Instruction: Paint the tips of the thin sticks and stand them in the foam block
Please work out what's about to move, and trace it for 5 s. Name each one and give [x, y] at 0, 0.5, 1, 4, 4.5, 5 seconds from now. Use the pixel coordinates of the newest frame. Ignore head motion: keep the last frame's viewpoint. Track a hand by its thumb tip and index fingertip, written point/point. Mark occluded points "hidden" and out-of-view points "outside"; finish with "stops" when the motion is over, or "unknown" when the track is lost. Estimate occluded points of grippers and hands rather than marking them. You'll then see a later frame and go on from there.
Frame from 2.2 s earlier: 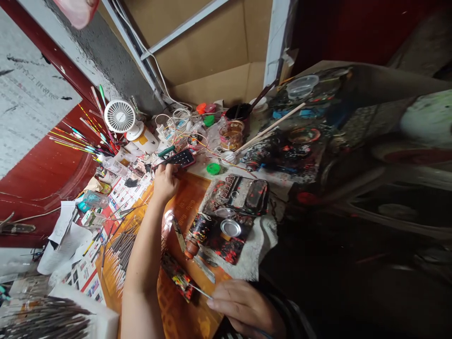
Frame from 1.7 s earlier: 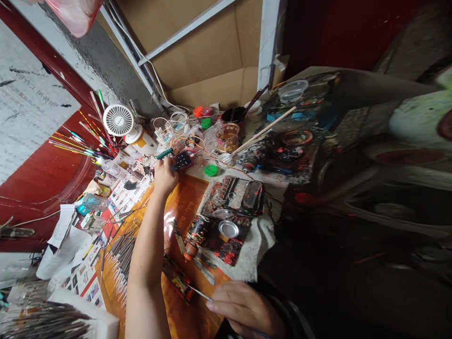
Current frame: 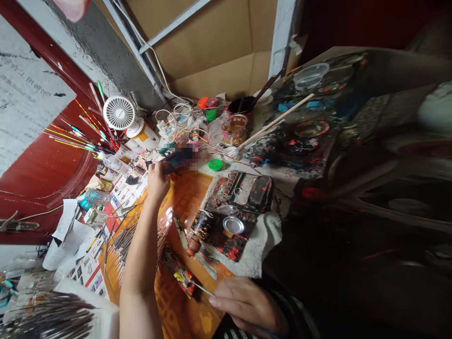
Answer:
blue-handled paintbrush: [238, 313] [237, 316] [236, 315] [229, 309] [246, 320] [240, 317]
left hand: [162, 178]/[169, 167] [158, 184]/[165, 172] [153, 184]/[158, 173] unknown
right hand: [239, 320]/[211, 302] [232, 312]/[210, 301] [237, 321]/[210, 302] [240, 329]/[212, 304] outside/[219, 314] [242, 334]/[214, 311]

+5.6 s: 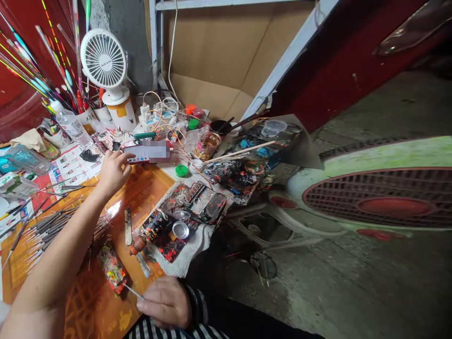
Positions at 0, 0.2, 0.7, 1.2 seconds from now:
left hand: [127, 162]/[134, 157] [128, 165]/[135, 160] [137, 159]/[143, 154] [141, 157]/[148, 153]
right hand: [158, 326]/[138, 305] [157, 326]/[138, 306] [149, 324]/[138, 308] [150, 327]/[138, 308]

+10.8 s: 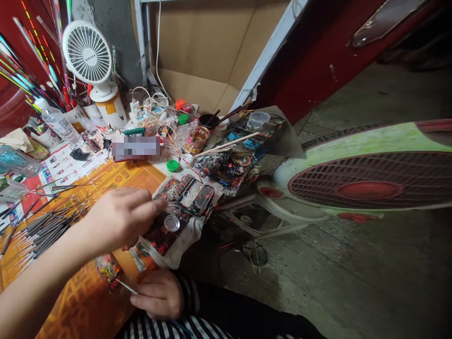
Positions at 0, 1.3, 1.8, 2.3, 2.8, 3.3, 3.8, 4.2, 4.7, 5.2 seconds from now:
left hand: [155, 213]/[165, 205] [142, 141]/[150, 140] [144, 140]/[151, 136] [135, 144]/[142, 139] [121, 153]/[126, 148] [127, 156]/[132, 150] [130, 157]/[133, 151] [129, 152]/[131, 147] [134, 150]/[136, 145] [145, 146]/[149, 141]
right hand: [136, 316]/[131, 301] [149, 316]/[132, 302] [150, 321]/[132, 302] [144, 319]/[133, 306] [147, 317]/[133, 306] [146, 319]/[133, 306] [143, 319]/[133, 306] [141, 320]/[135, 309] [145, 318]/[133, 307] [139, 337]/[142, 313]

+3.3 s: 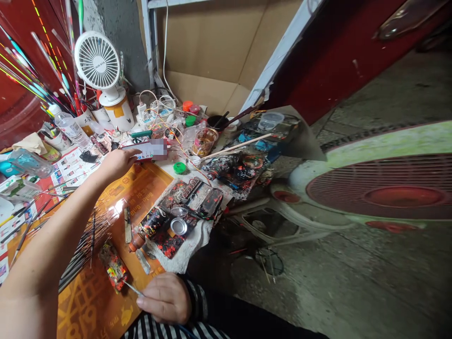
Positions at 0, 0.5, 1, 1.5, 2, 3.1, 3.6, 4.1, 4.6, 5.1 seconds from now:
blue-handled paintbrush: [155, 305] [156, 305] [155, 305] [155, 305] [152, 307] [153, 306] [157, 304] [162, 314] [168, 330] outside
thin dark float stick: hidden hidden hidden hidden hidden hidden hidden hidden [65, 288] [66, 302]
left hand: [134, 158]/[139, 152] [138, 159]/[141, 153] [137, 154]/[139, 149] [141, 152]/[143, 147] [153, 148]/[156, 143] [155, 147]/[160, 142] [157, 159]/[160, 154] [98, 221]/[104, 212] [49, 315]/[53, 306] outside/[50, 329]
right hand: [153, 321]/[139, 306] [150, 321]/[139, 307] [147, 322]/[142, 310] [151, 320]/[140, 308] outside/[148, 315] [145, 333]/[150, 315] [153, 317]/[148, 321] unknown

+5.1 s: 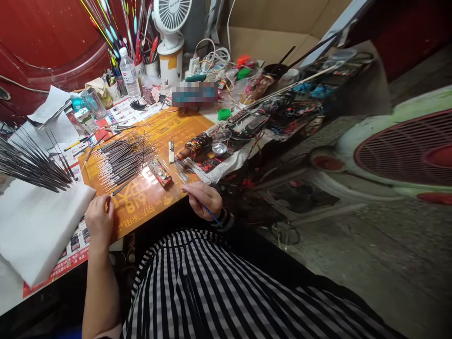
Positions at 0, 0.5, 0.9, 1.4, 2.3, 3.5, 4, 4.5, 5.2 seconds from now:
blue-handled paintbrush: [201, 202] [177, 184] [178, 183] [179, 182] [272, 137] [272, 138] [284, 147] [198, 185] [194, 186]
thin dark float stick: [123, 187] [135, 189] stops
left hand: [111, 201]/[112, 200] [122, 200]/[124, 196] stops
right hand: [190, 196]/[182, 187] [175, 181]/[169, 166] [173, 178]/[167, 162] [175, 176]/[169, 161] [251, 134]/[239, 139] [249, 136]/[239, 141] [263, 144]/[246, 146] [190, 182]/[186, 171] [186, 182]/[181, 172]

